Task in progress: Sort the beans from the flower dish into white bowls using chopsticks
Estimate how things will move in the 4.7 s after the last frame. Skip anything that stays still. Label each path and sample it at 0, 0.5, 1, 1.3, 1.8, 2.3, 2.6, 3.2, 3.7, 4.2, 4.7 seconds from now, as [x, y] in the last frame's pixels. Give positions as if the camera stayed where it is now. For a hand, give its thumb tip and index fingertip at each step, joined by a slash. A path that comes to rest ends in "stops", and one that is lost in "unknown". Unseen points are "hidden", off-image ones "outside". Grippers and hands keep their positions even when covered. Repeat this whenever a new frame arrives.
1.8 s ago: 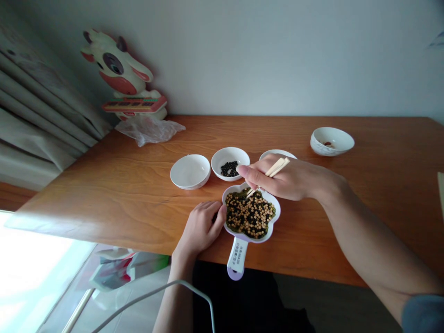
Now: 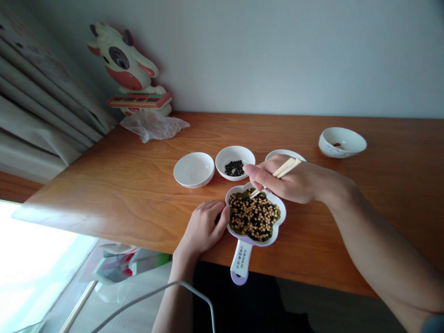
pair of wooden chopsticks: [276, 176] [276, 175] [277, 173] [276, 174] [286, 169] [362, 129] [366, 129] [287, 175] [287, 177] [289, 173] [283, 176]
right hand: [245, 173]/[264, 192] [245, 170]/[265, 191] [247, 169]/[267, 191] [245, 170]/[265, 191] [254, 161]/[268, 187] [318, 114]/[313, 151] [322, 113]/[316, 150] [252, 170]/[274, 193] [249, 174]/[273, 196] [253, 167]/[275, 193] [249, 174]/[275, 195]

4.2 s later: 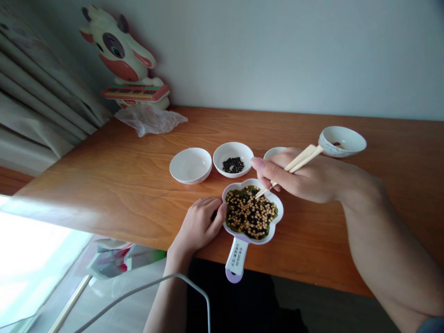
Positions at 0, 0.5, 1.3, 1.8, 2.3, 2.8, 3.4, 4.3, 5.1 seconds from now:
pair of wooden chopsticks: [289, 170] [282, 174] [280, 174] [276, 175] [276, 177] [275, 175] [345, 142] [292, 163] [288, 165]
right hand: [251, 164]/[273, 191] [247, 171]/[273, 193] [245, 171]/[271, 193] [243, 172]/[267, 195] [243, 178]/[269, 195] [242, 171]/[265, 194] [294, 131]/[298, 169] [260, 159]/[280, 182] [256, 159]/[275, 183]

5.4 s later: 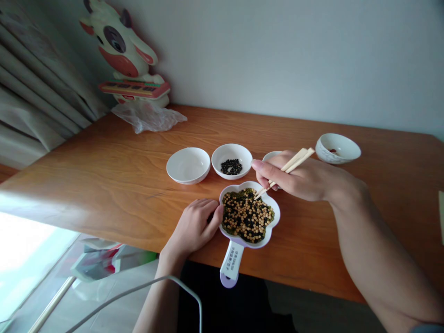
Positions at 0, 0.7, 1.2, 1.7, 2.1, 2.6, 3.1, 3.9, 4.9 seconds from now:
pair of wooden chopsticks: [284, 171] [285, 170] [284, 170] [332, 153] [345, 141] [283, 187] [300, 210] [292, 225] [291, 230]
right hand: [253, 164]/[271, 189] [254, 162]/[271, 189] [253, 164]/[271, 188] [286, 141]/[292, 176] [307, 125]/[304, 159] [243, 185]/[259, 204] [302, 188]/[286, 216] [305, 204]/[281, 232] [285, 215]/[273, 235]

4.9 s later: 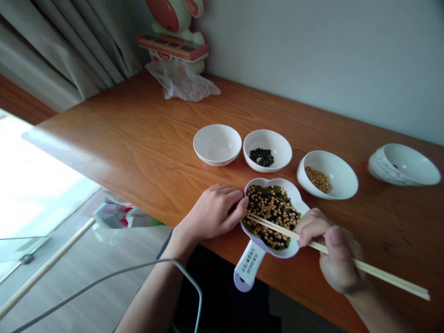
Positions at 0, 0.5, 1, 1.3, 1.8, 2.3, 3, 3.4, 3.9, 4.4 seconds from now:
pair of wooden chopsticks: [334, 253] [338, 254] [337, 254] [339, 255] [342, 258] [352, 260] [435, 255] [420, 265] [357, 252] [355, 254]
right hand: [331, 233]/[305, 250] [360, 238]/[308, 251] [344, 232]/[307, 249] [365, 236]/[309, 251] [358, 239]/[312, 255] [376, 238]/[319, 256] outside/[389, 227] outside/[371, 244] [375, 231]/[321, 243] [365, 233]/[319, 245]

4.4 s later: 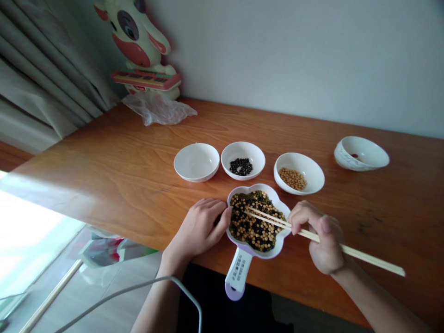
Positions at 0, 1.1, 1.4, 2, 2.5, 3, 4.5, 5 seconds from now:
pair of wooden chopsticks: [323, 240] [317, 234] [319, 234] [318, 233] [318, 230] [332, 231] [346, 221] [350, 220]
right hand: [325, 221]/[297, 239] [322, 214]/[296, 233] [322, 212]/[296, 232] [328, 212]/[297, 232] [328, 209]/[297, 230] [356, 209]/[311, 232] [361, 195]/[322, 227] [371, 194]/[327, 227]

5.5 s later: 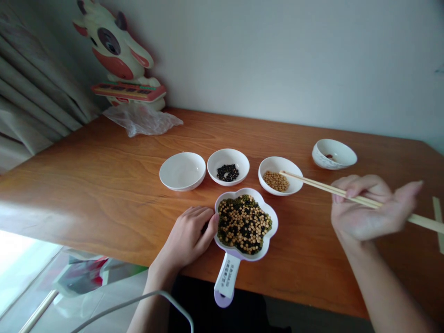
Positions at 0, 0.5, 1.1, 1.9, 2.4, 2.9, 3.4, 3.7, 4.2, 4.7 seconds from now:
pair of wooden chopsticks: [362, 201] [338, 209] [315, 219] [320, 219] [355, 209] [363, 207] [345, 210] [311, 215] [305, 221] [311, 227]
right hand: [440, 183]/[352, 199] [368, 182]/[321, 212] [323, 196]/[297, 225] [333, 194]/[302, 226] [402, 185]/[341, 209] [417, 189]/[343, 201] [386, 186]/[329, 209] [314, 193]/[292, 218] [306, 200]/[285, 224] [303, 207]/[288, 229]

